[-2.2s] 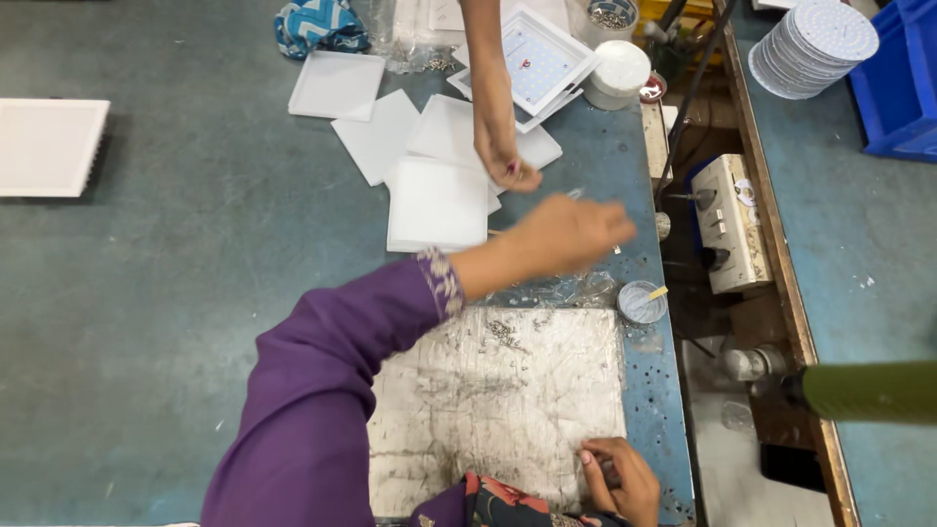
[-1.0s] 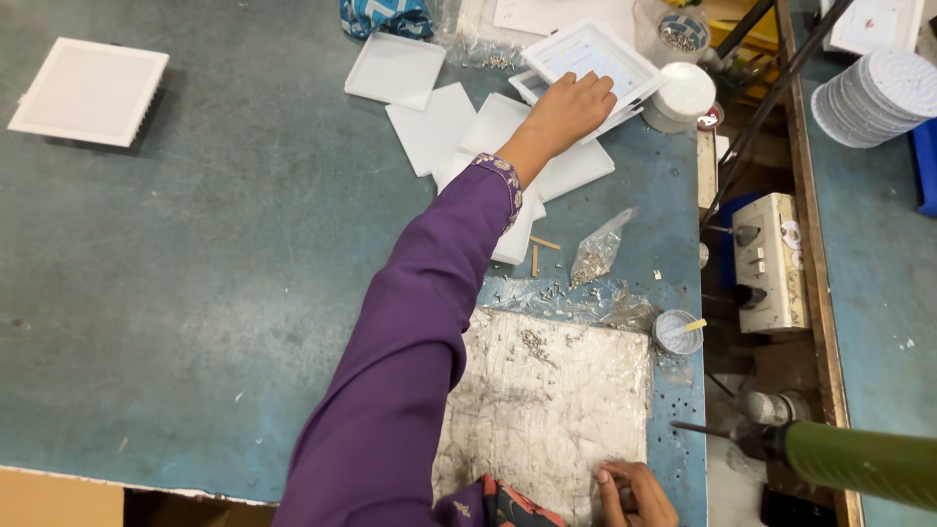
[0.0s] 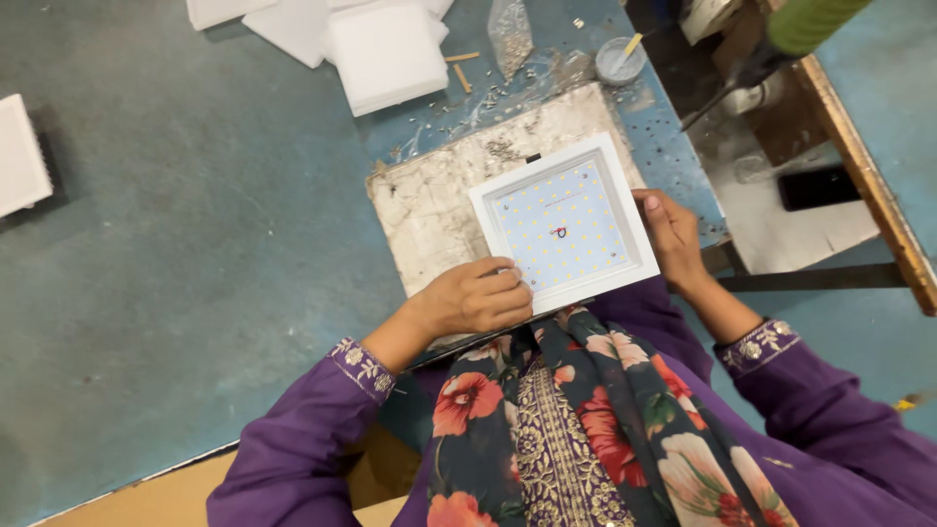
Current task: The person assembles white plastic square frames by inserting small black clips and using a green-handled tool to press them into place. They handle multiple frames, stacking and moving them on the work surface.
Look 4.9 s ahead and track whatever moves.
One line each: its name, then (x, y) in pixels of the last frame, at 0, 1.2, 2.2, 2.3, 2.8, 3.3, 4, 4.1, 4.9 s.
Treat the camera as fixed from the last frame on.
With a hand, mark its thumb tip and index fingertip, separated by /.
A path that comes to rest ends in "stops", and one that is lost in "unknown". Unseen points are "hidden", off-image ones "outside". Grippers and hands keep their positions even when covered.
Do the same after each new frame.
white square LED panel frame with black clips: (562, 227) (521, 234) stops
white square diffuser sheet: (227, 9) (227, 9) (229, 13) (237, 23) (318, 246) (388, 209) (444, 222) (470, 211) (493, 208)
left hand: (515, 305)/(518, 304) (453, 298)/(446, 281) (232, 33)/(231, 23) (219, 40)/(215, 30) (277, 280)/(277, 276) (367, 267)/(377, 257) (422, 267)/(421, 243) (444, 277)/(408, 235) (481, 282)/(428, 237)
right hand: (647, 197)/(623, 196) (608, 219)/(609, 210) (608, 212)/(611, 206) (608, 212)/(611, 207) (606, 223)/(610, 216) (548, 263)/(543, 232) (509, 307)/(496, 228) (543, 261)/(519, 192) (549, 145)/(527, 138)

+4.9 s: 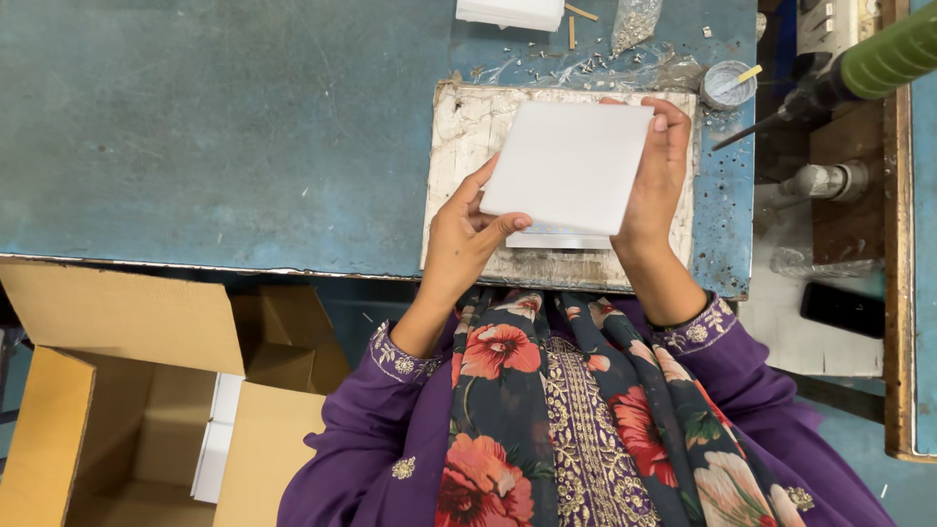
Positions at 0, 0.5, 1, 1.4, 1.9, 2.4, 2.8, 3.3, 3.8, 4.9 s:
white square diffuser sheet: (568, 165) (566, 167) (565, 193) (576, 197) stops
blue and white patterned cloth: hidden hidden hidden hidden hidden outside outside (500, 153) (498, 200) (512, 142)
left hand: (531, 219)/(501, 157) (535, 227)/(502, 169) (525, 231)/(513, 195) (529, 230)/(512, 187) (479, 57)/(461, 5) outside outside (493, 218)/(475, 125) (571, 333)/(531, 212) (487, 285)/(470, 128)
right hand: (663, 120)/(642, 106) (609, 247)/(629, 115) (580, 236)/(622, 144) (579, 231)/(620, 151) (635, 168)/(643, 135) (684, 154)/(680, 147) (690, 171)/(687, 158) (558, 179)/(543, 141) (532, 167)/(523, 187) (513, 155)/(493, 164)

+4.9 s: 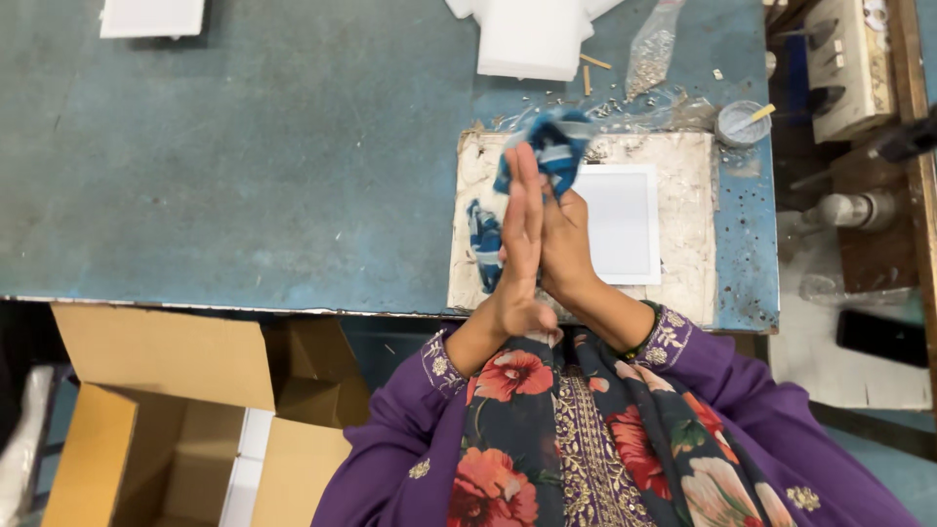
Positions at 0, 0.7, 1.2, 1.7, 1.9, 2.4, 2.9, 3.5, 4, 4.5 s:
blue and white patterned cloth: (539, 173) (501, 184) (536, 184) (573, 172) (476, 288) (461, 264) (452, 280) (475, 210) (436, 273) (579, 238)
left hand: (520, 305)/(501, 161) (396, 211)/(462, 132) (505, 243)/(533, 188) (521, 303)/(525, 225) (456, 247)/(444, 182) (455, 223)/(443, 149) (406, 222)/(410, 196) (429, 207)/(438, 193) (391, 238)/(419, 246) (587, 329)/(551, 207)
right hand: (539, 185)/(519, 194) (521, 199)/(525, 177) (527, 217)/(532, 148) (615, 138)/(598, 110) (509, 196)/(494, 166) (533, 289)/(484, 222) (672, 125)/(545, 111) (507, 327)/(469, 236) (538, 257)/(527, 212) (581, 191)/(548, 195)

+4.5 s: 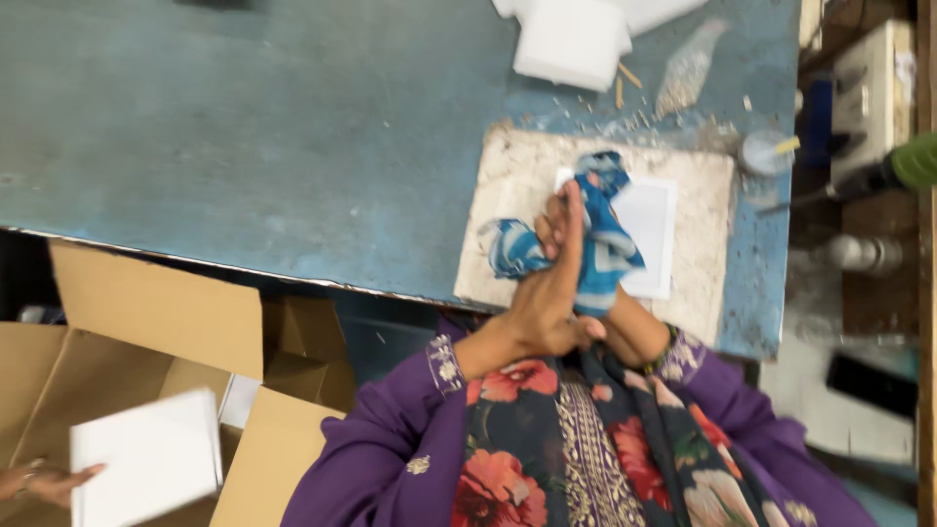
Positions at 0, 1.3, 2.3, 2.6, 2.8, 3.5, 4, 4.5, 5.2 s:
white square LED panel frame with black clips: (632, 234) (632, 234) (632, 234) (632, 234) (632, 234) (632, 234) (606, 209) (615, 216) (604, 242)
white square diffuser sheet: (637, 234) (637, 234) (637, 234) (637, 234) (637, 234) (637, 234) (608, 206) (613, 223) hidden
blue and white patterned cloth: (589, 234) (583, 257) (460, 220) (482, 59) (492, 80) (493, 73) (484, 107) stops
left hand: (592, 324)/(564, 201) (470, 261)/(537, 161) (442, 167)/(459, 191) (516, 96)/(480, 50) (523, 120)/(509, 82) (524, 109)/(519, 74) (539, 214)/(528, 200) (551, 236)/(538, 197) (561, 272)/(592, 222)
right hand: (593, 189)/(560, 190) (534, 224)/(521, 195) (495, 312)/(475, 269) (618, 272)/(620, 239) (674, 280)/(687, 248) (686, 275)/(701, 251) (652, 231)/(664, 212) (634, 244)/(663, 215) (625, 273)/(641, 258)

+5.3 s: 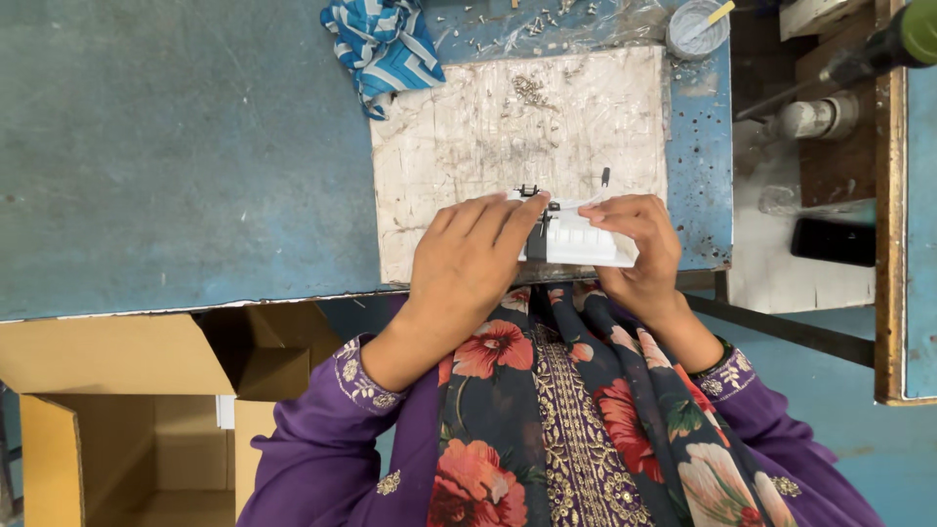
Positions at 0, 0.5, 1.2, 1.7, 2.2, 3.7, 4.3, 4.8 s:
white square LED panel frame with black clips: (553, 237) (535, 239) (527, 237) (524, 247) (528, 242) (509, 259) (520, 244) (546, 229)
left hand: (513, 252)/(539, 191) (519, 240)/(531, 175) (519, 242)/(541, 191) (506, 257)/(538, 208) (501, 252)/(529, 175) (512, 231)/(522, 154) (512, 231)/(526, 144) (524, 242)/(529, 139)
right hand: (586, 231)/(599, 216) (530, 262)/(548, 208) (548, 217)/(561, 207) (548, 228)/(558, 223) (574, 111)/(573, 103) (544, 246)/(539, 233) (543, 239)/(581, 209) (913, 104)/outside

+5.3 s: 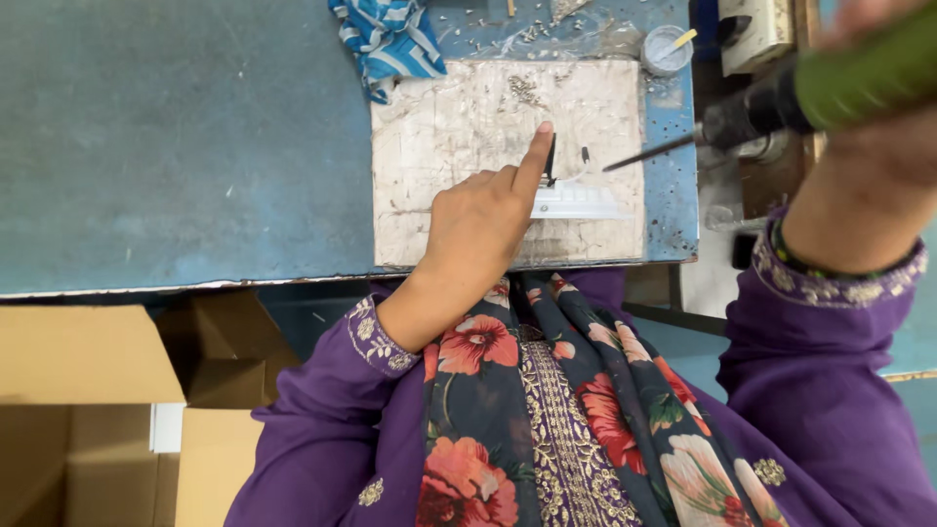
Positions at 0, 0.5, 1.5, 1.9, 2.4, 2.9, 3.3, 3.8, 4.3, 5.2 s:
white square LED panel frame with black clips: (553, 202) (557, 201) (557, 198) (565, 198) (557, 204) (508, 156) (524, 161) (527, 164) (545, 170) (537, 176)
green electric screwdriver: (842, 85) (764, 149) (736, 145) (750, 119) (829, 30) (882, 47) (891, 56) stops
left hand: (510, 204)/(542, 122) (512, 201)/(543, 119) (518, 195)/(544, 116) (524, 197)/(555, 121) (537, 213)/(545, 152) (467, 175)/(442, 131) (482, 196)/(484, 153) (507, 218)/(505, 144) (528, 200)/(529, 123) (523, 191)/(524, 105)
right hand: outside/(915, 3) (905, 88)/(804, 126) (789, 61)/(788, 32) (768, 63)/(813, 34) outside (880, 74)/outside (577, 176)/(601, 100) (537, 192)/(543, 129) (566, 180)/(615, 70) (529, 119)/(539, 125)

